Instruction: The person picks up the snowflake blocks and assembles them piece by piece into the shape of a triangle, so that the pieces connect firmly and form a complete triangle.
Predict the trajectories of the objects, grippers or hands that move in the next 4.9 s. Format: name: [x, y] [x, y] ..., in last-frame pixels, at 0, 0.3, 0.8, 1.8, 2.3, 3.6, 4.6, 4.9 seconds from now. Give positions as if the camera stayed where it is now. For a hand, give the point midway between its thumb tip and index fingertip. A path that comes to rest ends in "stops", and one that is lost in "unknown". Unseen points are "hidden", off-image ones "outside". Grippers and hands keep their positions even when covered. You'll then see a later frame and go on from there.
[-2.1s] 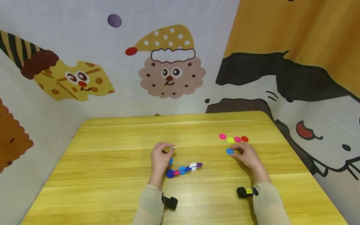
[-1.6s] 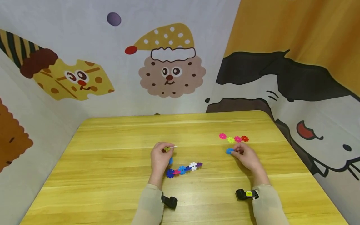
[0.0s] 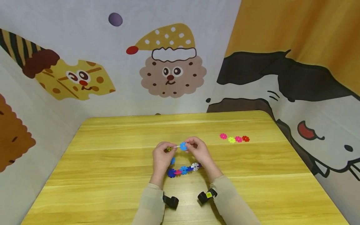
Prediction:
right hand: [186, 144] [185, 144] [185, 144] [184, 142] [185, 143] [244, 137] [249, 141] [251, 142]

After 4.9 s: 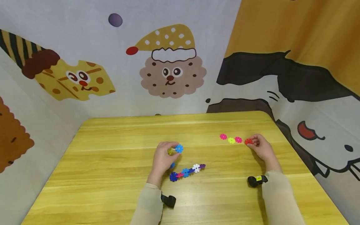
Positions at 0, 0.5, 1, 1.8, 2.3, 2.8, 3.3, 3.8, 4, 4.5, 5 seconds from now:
red snowflake block: [249, 142] [238, 149] [207, 147] [187, 148] [187, 148] [187, 147] [185, 147] [183, 148] stops
right hand: [251, 142] [240, 148] [210, 147] [189, 149] [188, 149] [187, 147] [187, 148] [188, 148] [198, 146] [234, 139] [241, 139]

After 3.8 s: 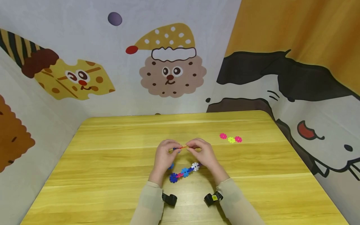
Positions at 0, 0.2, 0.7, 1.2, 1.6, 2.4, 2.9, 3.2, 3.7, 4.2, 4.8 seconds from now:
pink snowflake block: [238, 139] [238, 139] [238, 139] [238, 139] [238, 139] [239, 144] [212, 146] [195, 146] [190, 146] [189, 147] [186, 146]
right hand: [188, 148] [198, 146] [234, 139] [241, 139] [240, 139] [241, 143] [213, 146] [197, 145] [190, 145] stops

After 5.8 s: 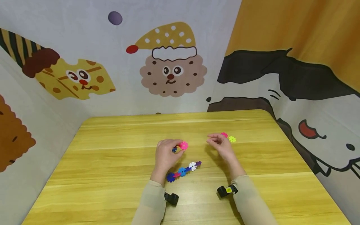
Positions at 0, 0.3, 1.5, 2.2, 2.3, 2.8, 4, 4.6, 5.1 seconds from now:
neon yellow snowflake block: [232, 139] [232, 140] [232, 140] [224, 145] [218, 146] [197, 144] [188, 145] stops
right hand: [209, 139] [227, 137] [234, 140] [226, 144] [221, 146] [199, 145] [191, 146] stops

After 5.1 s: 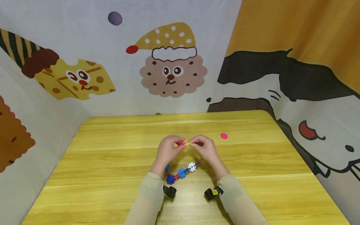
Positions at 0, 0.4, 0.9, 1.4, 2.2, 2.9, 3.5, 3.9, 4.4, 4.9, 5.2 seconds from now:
multicolored snowflake block chain: [174, 178] [174, 178] [174, 178] [173, 179] [177, 183] [178, 183] stops
pink snowflake block: [181, 144] [180, 144] [178, 145] [177, 145] [177, 148] [178, 148] [178, 148] [178, 149] [179, 148] [179, 149] [176, 149]
neon yellow snowflake block: [187, 144] [185, 142] [184, 142] [181, 141] [180, 143] [181, 143] [181, 143] [182, 142] [183, 143] [182, 143] [179, 143]
pink snowflake block: [224, 136] [224, 136] [224, 136] [224, 136] [224, 137] [212, 142] [193, 140] [189, 139] [188, 140] [188, 139] [183, 138]
right hand: [191, 144] [199, 142] [228, 136] [227, 136] [226, 137] [213, 141] [194, 138] [190, 136] [189, 137] [192, 138] [197, 145]

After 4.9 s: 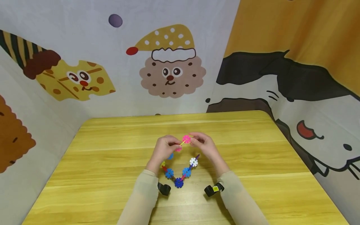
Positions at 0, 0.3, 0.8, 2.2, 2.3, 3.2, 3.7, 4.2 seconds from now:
multicolored snowflake block chain: [179, 181] [179, 180] [179, 180] [181, 171] [182, 171] [182, 168] [183, 167] [183, 164]
left hand: [182, 145] [179, 145] [177, 145] [183, 141] [183, 140] [183, 138] [182, 137] [180, 136]
right hand: [191, 138] [196, 145] [195, 154] [185, 147] [186, 147] [186, 146] [189, 149] [192, 155]

